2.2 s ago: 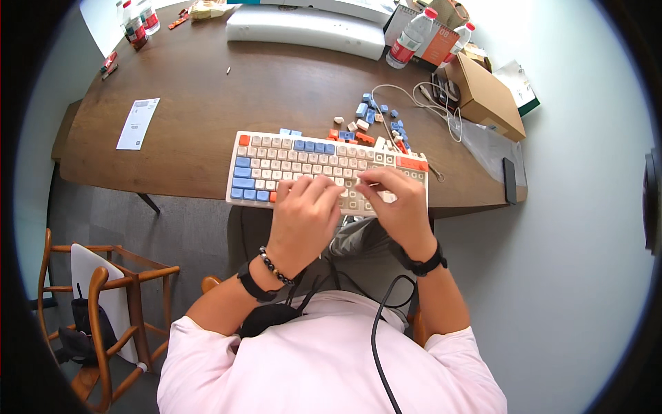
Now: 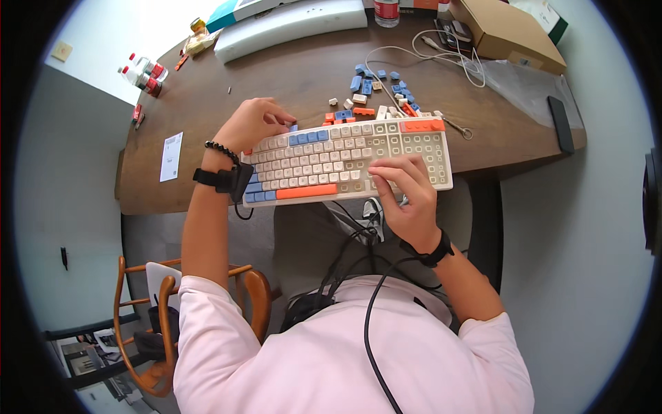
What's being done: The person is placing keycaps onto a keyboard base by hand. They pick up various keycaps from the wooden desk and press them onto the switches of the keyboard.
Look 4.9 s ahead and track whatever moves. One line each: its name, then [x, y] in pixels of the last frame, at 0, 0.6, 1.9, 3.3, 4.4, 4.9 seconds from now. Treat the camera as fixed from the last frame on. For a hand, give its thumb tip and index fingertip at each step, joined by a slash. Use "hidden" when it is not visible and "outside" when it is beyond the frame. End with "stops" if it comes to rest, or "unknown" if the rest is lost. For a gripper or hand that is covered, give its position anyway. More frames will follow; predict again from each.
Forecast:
small blue keycap: [293, 127] [293, 107] [348, 187] stops
small blue keycap: hidden hidden hidden [360, 183] [358, 184] [380, 162]
left hand: [286, 128]/[291, 121] [289, 118]/[285, 113] [344, 192]/[348, 177] [345, 193]/[344, 173] [345, 199]/[348, 185] [347, 203]/[348, 190]
right hand: [378, 177]/[375, 169] [371, 182]/[369, 172] [363, 192]/[365, 181] [370, 192]/[368, 183] [370, 193]/[366, 183] [391, 170]/[392, 162]

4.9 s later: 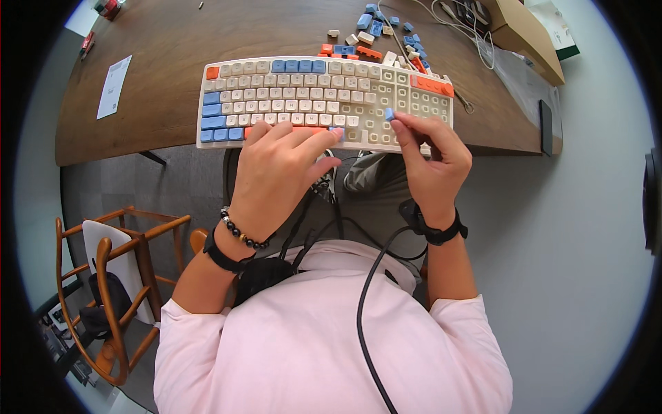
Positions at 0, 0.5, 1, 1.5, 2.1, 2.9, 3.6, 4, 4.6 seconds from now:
small blue keycap: [389, 114] [372, 124] [364, 128] [350, 134] stops
small orange keycap: [327, 48] [327, 48] [327, 48] [327, 48] [327, 48] [327, 48] [327, 48] [318, 52] [341, 61]
left hand: [330, 155]/[336, 139] [327, 152]/[338, 135] [331, 152]/[334, 137] [337, 145]/[334, 92] [341, 145]/[336, 99] [343, 141]/[338, 98] [324, 99]/[321, 80] [317, 48]/[319, 40] [333, 61]/[335, 52]
right hand: [392, 125]/[397, 116] [379, 133]/[382, 123] [372, 136]/[373, 126] [359, 143]/[358, 134] [365, 143]/[364, 132] [360, 145]/[364, 140] [391, 141]/[391, 120] [417, 144]/[419, 123] [424, 128]/[428, 101]

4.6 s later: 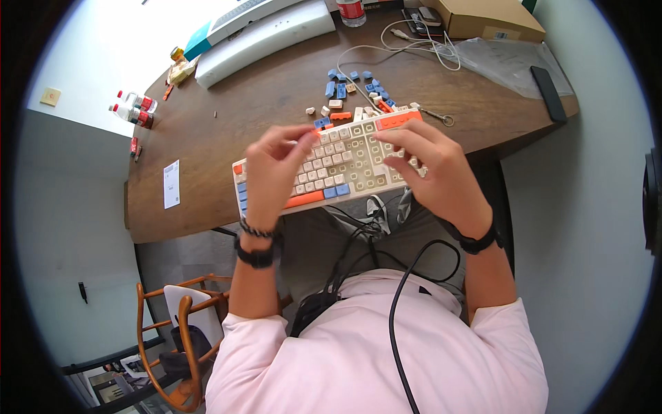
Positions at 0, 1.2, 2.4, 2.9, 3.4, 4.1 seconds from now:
small orange keycap: [316, 135] [371, 168] [366, 171] stops
small orange keycap: hidden hidden [312, 127] [303, 141] [352, 185] [360, 183]
left hand: [310, 138]/[311, 129] [288, 128]/[295, 119] [308, 128]/[308, 123] [301, 146]/[301, 137] [348, 189]/[349, 179] [359, 191]/[355, 182]
right hand: [388, 164]/[379, 142] [379, 169]/[376, 162] [378, 176]/[374, 171] [377, 181]/[376, 174] [377, 181]/[378, 177] [378, 182]/[375, 172]

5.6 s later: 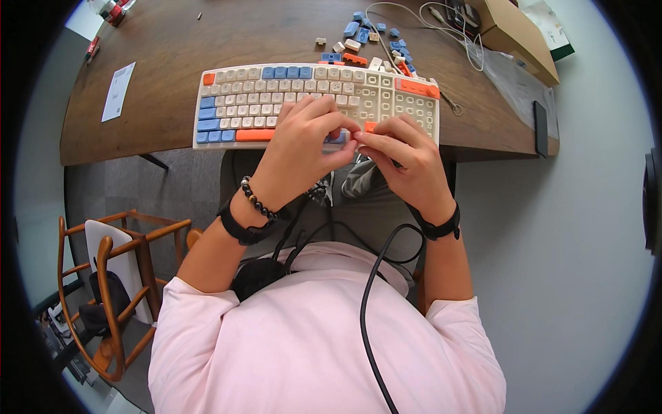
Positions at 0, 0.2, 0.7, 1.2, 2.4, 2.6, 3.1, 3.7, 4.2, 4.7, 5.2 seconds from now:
small orange keycap: [355, 136] [357, 136] [362, 135] [377, 125] [361, 139] [361, 140] [356, 142] hidden hidden hidden hidden
small orange keycap: hidden hidden hidden hidden hidden hidden hidden hidden [313, 50] [345, 151] [370, 147]
left hand: [351, 144]/[353, 133] [351, 144]/[355, 133] [338, 145]/[348, 112] [343, 144]/[345, 118] [344, 147]/[353, 126] [343, 150]/[352, 123] [344, 129]/[351, 101] [310, 64]/[324, 63] [308, 67]/[320, 51] [338, 160]/[335, 137] [366, 162]/[374, 133]
right hand: [366, 152]/[361, 138] [363, 150]/[362, 139] [367, 143]/[368, 134] [385, 128]/[385, 122] [371, 147]/[367, 136] [371, 154]/[366, 140] [366, 156]/[362, 140] [358, 160]/[354, 150] [360, 157]/[359, 148] [351, 164]/[343, 144] [377, 157]/[384, 151]

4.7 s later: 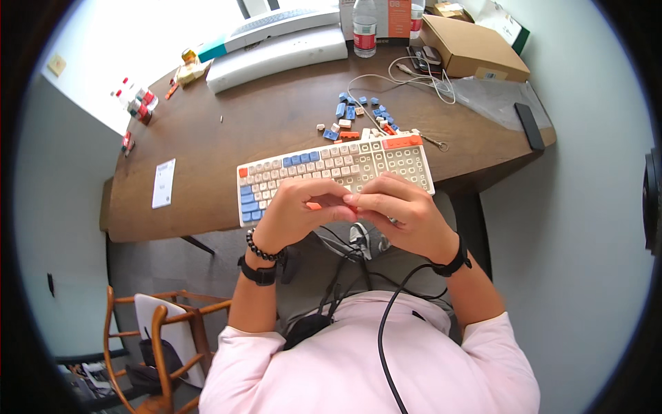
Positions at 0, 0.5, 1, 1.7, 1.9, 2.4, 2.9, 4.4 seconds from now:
small orange keycap: [353, 207] [369, 196] [368, 187] [389, 182] [387, 186] [387, 188] [378, 186] [365, 193]
left hand: [351, 216]/[346, 199] [368, 210]/[368, 188] [365, 200]/[370, 169] [362, 202]/[366, 183] [366, 208]/[369, 191] [368, 209]/[371, 196] [366, 204]/[364, 192] [360, 207]/[357, 199]
right hand: [359, 215]/[346, 201] [374, 204]/[373, 198] [379, 192]/[375, 176] [392, 185]/[389, 175] [391, 192]/[389, 182] [389, 194]/[387, 187] [378, 195]/[378, 186] [376, 206]/[374, 199]

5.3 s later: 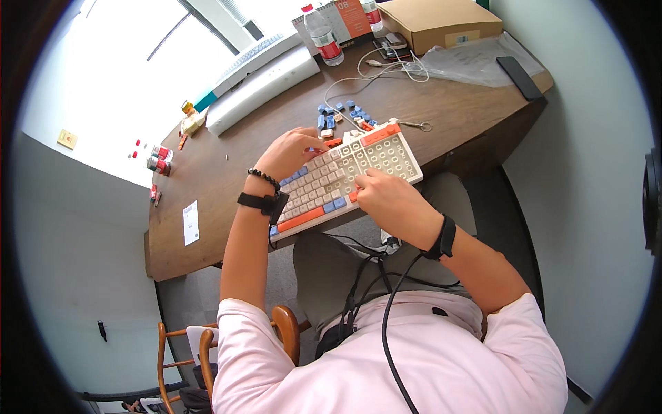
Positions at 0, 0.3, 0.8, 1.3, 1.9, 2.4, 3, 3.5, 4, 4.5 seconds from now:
small orange keycap: [320, 151] [307, 145] [345, 184] [363, 180] [377, 183] [376, 184] [377, 187] hidden hidden hidden
left hand: [319, 155]/[327, 148] [312, 154]/[317, 143] [342, 194]/[341, 172] [347, 191]/[342, 169] [363, 203]/[360, 195] [362, 204]/[360, 196] [361, 207]/[359, 196] [347, 196]/[347, 182] [314, 152]/[320, 140] [305, 142]/[306, 126]
right hand: [368, 204]/[367, 204] [369, 203]/[365, 200] [347, 192]/[345, 174] [367, 185]/[362, 176] [378, 190]/[382, 180] [378, 192]/[382, 183] [378, 195]/[385, 191] [384, 195]/[382, 195] [377, 196]/[383, 198] [369, 191]/[374, 186]

